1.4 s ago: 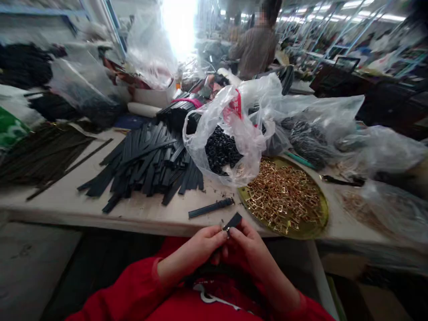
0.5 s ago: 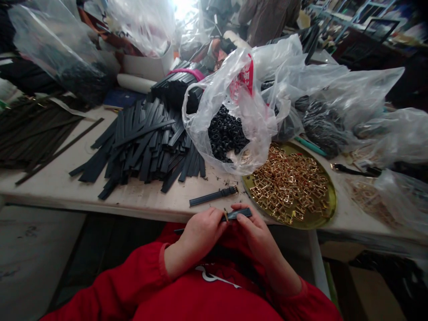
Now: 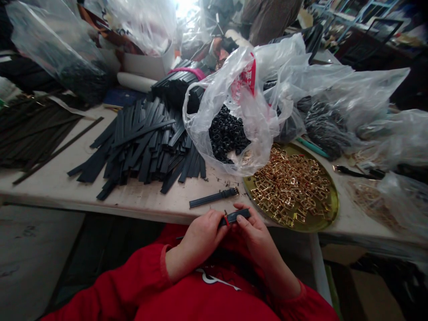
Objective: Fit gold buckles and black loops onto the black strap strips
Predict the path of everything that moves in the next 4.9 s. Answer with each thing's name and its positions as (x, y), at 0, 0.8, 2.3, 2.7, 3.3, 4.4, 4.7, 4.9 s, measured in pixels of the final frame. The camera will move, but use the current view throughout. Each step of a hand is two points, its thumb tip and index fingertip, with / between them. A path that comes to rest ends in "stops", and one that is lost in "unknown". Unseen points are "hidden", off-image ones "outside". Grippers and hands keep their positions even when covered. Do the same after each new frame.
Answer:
black strap strip: (233, 217) (235, 223) (258, 192) (219, 177) (215, 182) (251, 174) (250, 176) (255, 185)
gold buckle: (226, 218) (232, 227) hidden hidden hidden hidden hidden hidden
small black loop: hidden hidden hidden hidden (239, 150) (256, 170) (252, 174) (261, 182)
left hand: (225, 226)/(224, 226) (232, 228)/(230, 242) (255, 198)/(244, 199) (227, 179)/(226, 183) (225, 174)/(224, 180) (250, 177)/(248, 184) unknown
right hand: (238, 217)/(237, 206) (236, 224)/(234, 229) (256, 196)/(257, 201) (241, 153)/(238, 157) (238, 153)/(234, 150) (263, 165)/(252, 162) (259, 173)/(253, 170) (265, 186)/(259, 178)

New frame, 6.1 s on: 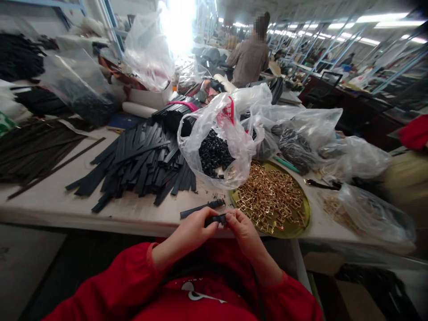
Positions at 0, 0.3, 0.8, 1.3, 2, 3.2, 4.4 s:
black strap strip: (215, 219) (216, 221) (221, 249) (218, 269) (210, 228) (189, 212) (189, 212)
left hand: (217, 223)/(219, 219) (220, 224)/(222, 220) (222, 252)/(224, 242) (222, 267)/(224, 256) (212, 233)/(206, 242) (191, 212)/(197, 212) (205, 198)/(209, 197)
right hand: (226, 216)/(227, 221) (221, 218)/(224, 218) (225, 247)/(225, 248) (226, 263)/(228, 263) (216, 224)/(212, 221) (222, 211)/(214, 210) (221, 175)/(223, 177)

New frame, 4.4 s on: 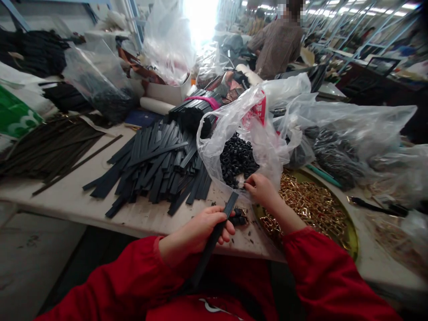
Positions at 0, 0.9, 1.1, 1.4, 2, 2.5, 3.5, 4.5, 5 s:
black strap strip: (215, 237) (237, 250) (240, 242) (246, 224) (255, 229) (243, 231) (245, 237) (249, 264) (245, 255)
gold buckle: hidden hidden hidden hidden hidden (258, 236) (245, 239) (241, 268) (239, 257)
small black loop: (245, 183) (253, 241) hidden hidden hidden hidden hidden hidden hidden
left hand: (229, 218)/(234, 215) (240, 256)/(244, 242) (240, 248)/(242, 236) (244, 228)/(241, 237) (252, 233)/(251, 243) (257, 239)/(250, 239) (243, 242)/(241, 252) (244, 270)/(233, 273) (241, 260)/(233, 259)
right hand: (246, 185)/(248, 187) (249, 252)/(249, 231) (243, 249)/(245, 223) (276, 205)/(277, 209) (278, 204)/(276, 207) (256, 241)/(257, 237) (251, 237)/(249, 233) (247, 283)/(245, 266) (248, 260)/(246, 260)

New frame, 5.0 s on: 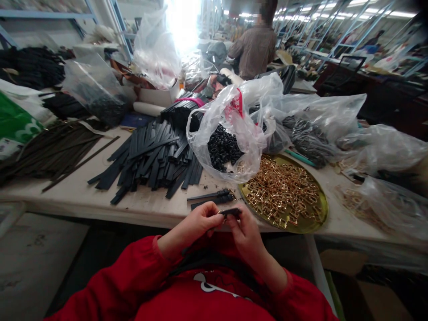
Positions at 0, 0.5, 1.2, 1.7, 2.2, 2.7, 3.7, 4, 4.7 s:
black strap strip: (227, 213) (222, 197) (219, 174) (219, 200) (221, 200) (219, 199) (228, 228) (227, 230) (226, 219)
gold buckle: (223, 216) hidden hidden hidden (219, 201) (224, 200) hidden hidden hidden
small black loop: hidden hidden (227, 169) (227, 195) hidden hidden hidden hidden hidden
left hand: (224, 217)/(218, 218) (220, 201)/(219, 199) (217, 177)/(216, 182) (219, 200)/(218, 205) (218, 205)/(223, 199) (220, 201)/(214, 200) (232, 233)/(230, 230) (229, 234)/(229, 229) (226, 223)/(229, 220)
right hand: (229, 215)/(228, 217) (224, 198)/(223, 201) (227, 169)/(229, 171) (234, 194)/(233, 198) (226, 200)/(225, 198) (224, 198)/(224, 204) (228, 226)/(235, 226) (229, 228)/(234, 225) (227, 212)/(232, 213)

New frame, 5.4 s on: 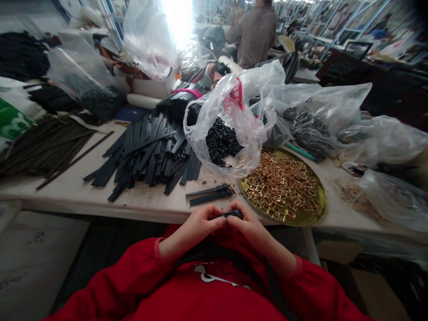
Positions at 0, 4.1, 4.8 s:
black strap strip: (231, 215) (225, 223) (204, 200)
right hand: (227, 218)/(230, 216) (234, 226)/(229, 223) (216, 182)/(213, 180)

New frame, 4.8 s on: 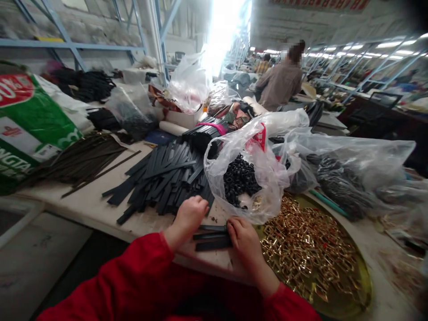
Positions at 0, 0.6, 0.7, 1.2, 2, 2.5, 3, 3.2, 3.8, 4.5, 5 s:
black strap strip: hidden hidden hidden (195, 199) (229, 229) (206, 230) (235, 233) (231, 251) (236, 264) (236, 244) (238, 242)
small black loop: hidden hidden hidden hidden hidden (247, 183) (248, 231) (248, 245) hidden hidden hidden
left hand: (209, 211)/(206, 211) (199, 213)/(196, 211) (202, 215)/(198, 209) (203, 212)/(199, 207) (227, 239)/(228, 236) (219, 214)/(223, 210) (230, 238)/(230, 246) (227, 256)/(226, 266) (231, 273)/(230, 278) (241, 249)/(237, 257) (250, 255)/(246, 252)
right hand: (230, 226)/(227, 222) (225, 260)/(219, 252) (222, 264)/(216, 255) (222, 268)/(217, 258) (240, 228)/(242, 233) (247, 184)/(248, 186) (251, 234)/(247, 223) (255, 248)/(250, 236) (239, 273)/(239, 256) (282, 227)/(281, 230) (252, 254)/(252, 241)

